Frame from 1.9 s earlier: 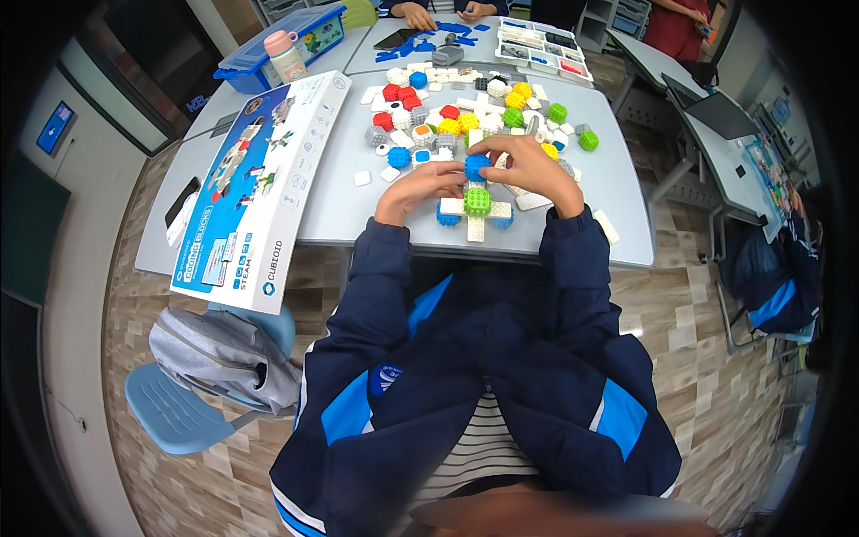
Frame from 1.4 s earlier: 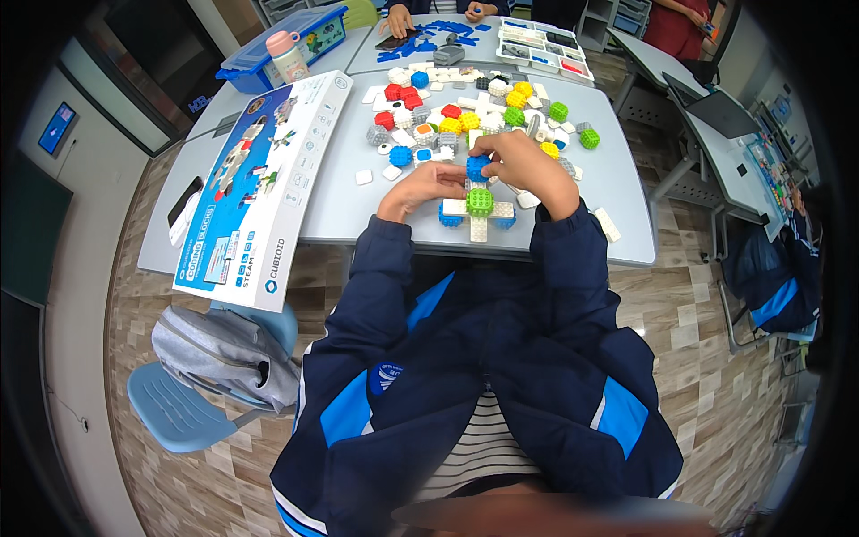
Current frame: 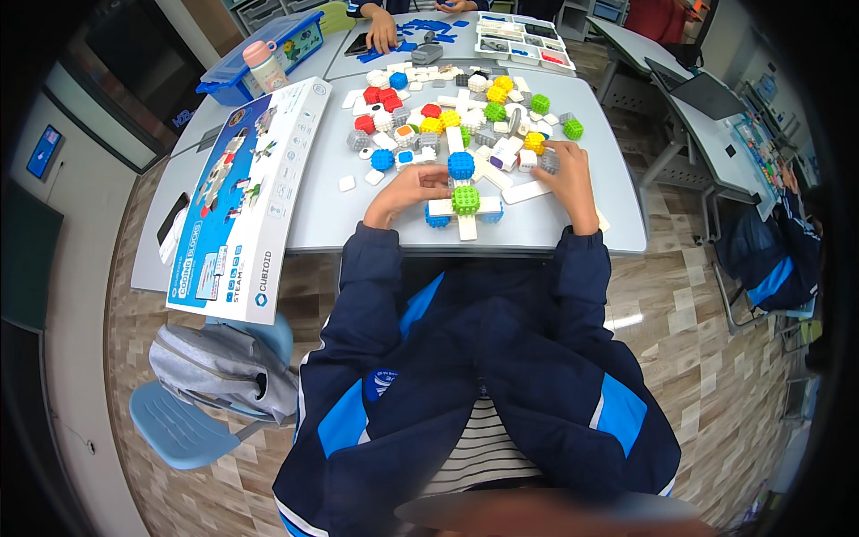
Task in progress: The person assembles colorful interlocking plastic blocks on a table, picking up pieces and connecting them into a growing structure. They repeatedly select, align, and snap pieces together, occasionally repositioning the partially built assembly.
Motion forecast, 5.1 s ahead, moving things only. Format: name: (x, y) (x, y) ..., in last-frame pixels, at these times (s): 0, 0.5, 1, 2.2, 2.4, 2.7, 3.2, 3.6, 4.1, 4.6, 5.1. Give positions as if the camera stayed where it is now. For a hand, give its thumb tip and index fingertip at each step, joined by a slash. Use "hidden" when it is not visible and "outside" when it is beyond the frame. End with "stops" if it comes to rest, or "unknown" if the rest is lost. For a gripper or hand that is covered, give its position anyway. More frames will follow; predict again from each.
white cross-shaped block assembly with green and blue cubes: (466, 204) (465, 203) (467, 201) (462, 201) (461, 203) (457, 204) (446, 201) (438, 201) (433, 211) (439, 223) (437, 233)
gray studded cube: (548, 160) (512, 166) (496, 195) (489, 201) (500, 190) (518, 184) (481, 168) (474, 179) (465, 191) (468, 184) (487, 208)
left hand: (449, 193)/(457, 174) (440, 187)/(443, 167) (450, 222)/(443, 198) (445, 221)/(438, 195) (444, 222)/(438, 196) (439, 218)/(434, 193) (429, 209)/(422, 182) (413, 202)/(401, 175) (441, 210)/(429, 197) (443, 216)/(434, 207) (432, 218)/(434, 211)
right hand: (538, 168)/(547, 146) (508, 168)/(511, 153) (501, 211)/(491, 183) (483, 223)/(483, 185) (485, 218)/(493, 174) (500, 184)/(507, 164) (476, 183)/(467, 151) (468, 193)/(455, 159) (455, 203)/(454, 170) (474, 201)/(470, 170) (489, 220)/(489, 160)

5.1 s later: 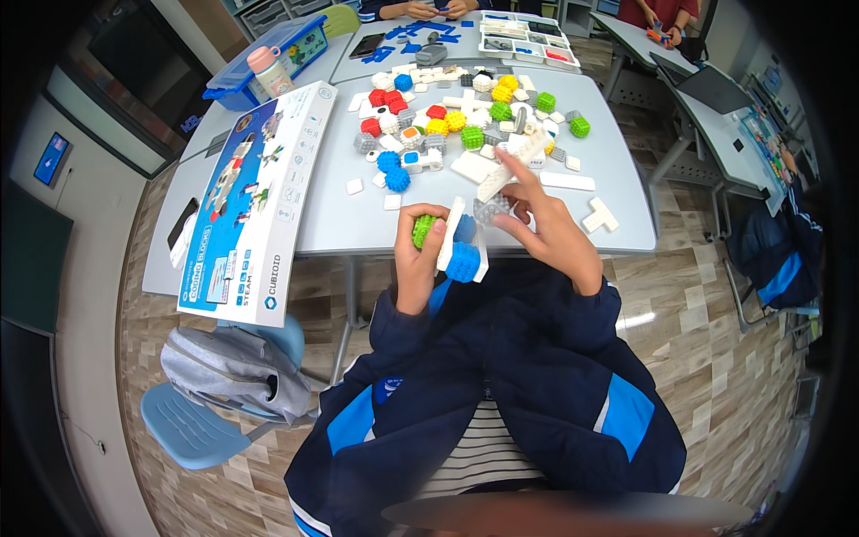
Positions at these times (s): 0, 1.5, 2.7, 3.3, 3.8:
white cross-shaped block assembly with green and blue cubes: (444, 235) (467, 274) (489, 263) (482, 259) (480, 261)
gray studded cube: (491, 209) (518, 264) (522, 244) (516, 240) (513, 244)
left hand: (438, 220)/(440, 213) (471, 256)/(483, 252) (490, 251)/(491, 240) (484, 246)/(484, 243) (481, 250)/(482, 244)
right hand: (495, 221)/(494, 160) (508, 281)/(500, 233) (545, 173)/(528, 210) (526, 170)/(512, 209) (518, 176)/(509, 211)

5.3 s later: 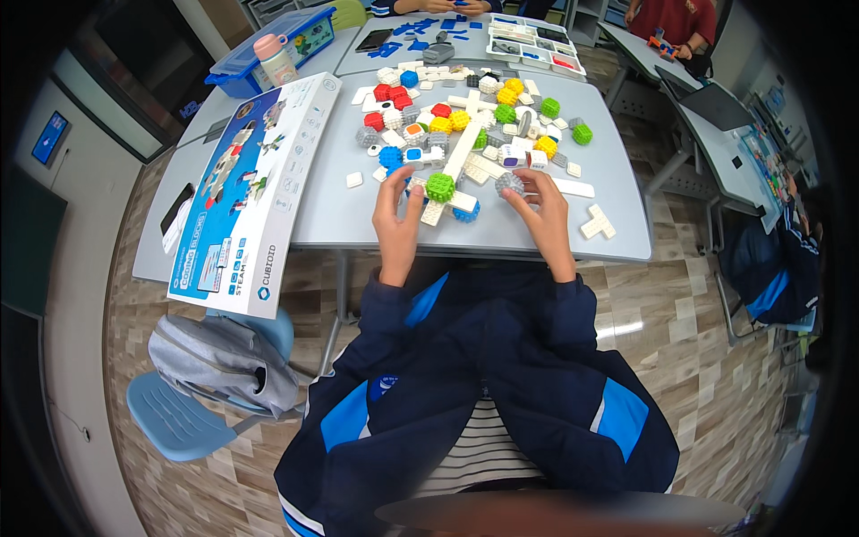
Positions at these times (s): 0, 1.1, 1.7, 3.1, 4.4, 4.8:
white cross-shaped block assembly with green and blue cubes: (440, 192) (446, 190) (445, 189) (449, 193) (458, 187) (461, 191)
gray studded cube: (509, 185) (475, 192) (476, 191) (486, 188) stops
gray studded cube: (438, 140) (438, 140) (438, 140) (438, 140) (434, 133) (427, 177)
left hand: (425, 190)/(411, 168) (452, 198)/(435, 174) (454, 198)/(434, 175) (462, 206)/(434, 175) (426, 194)/(416, 175) (440, 208)/(426, 183)
right hand: (505, 192)/(515, 173) (476, 210)/(472, 183) (474, 207)/(475, 181) (537, 182)/(545, 164) (440, 136)/(442, 121) (428, 180)/(430, 162)

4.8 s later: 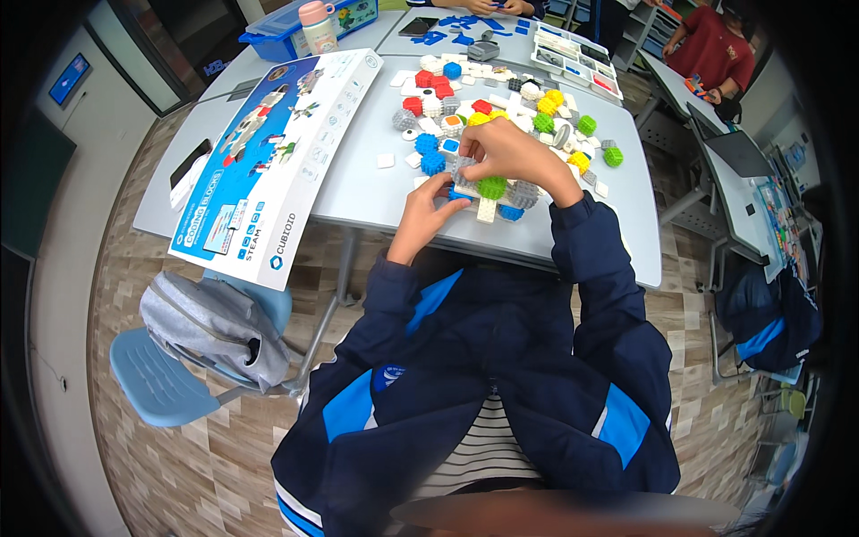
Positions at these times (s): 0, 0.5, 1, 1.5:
right hand: (463, 174)/(467, 156) (463, 184)/(466, 167) (464, 182)/(465, 165) (575, 205)/(575, 195)

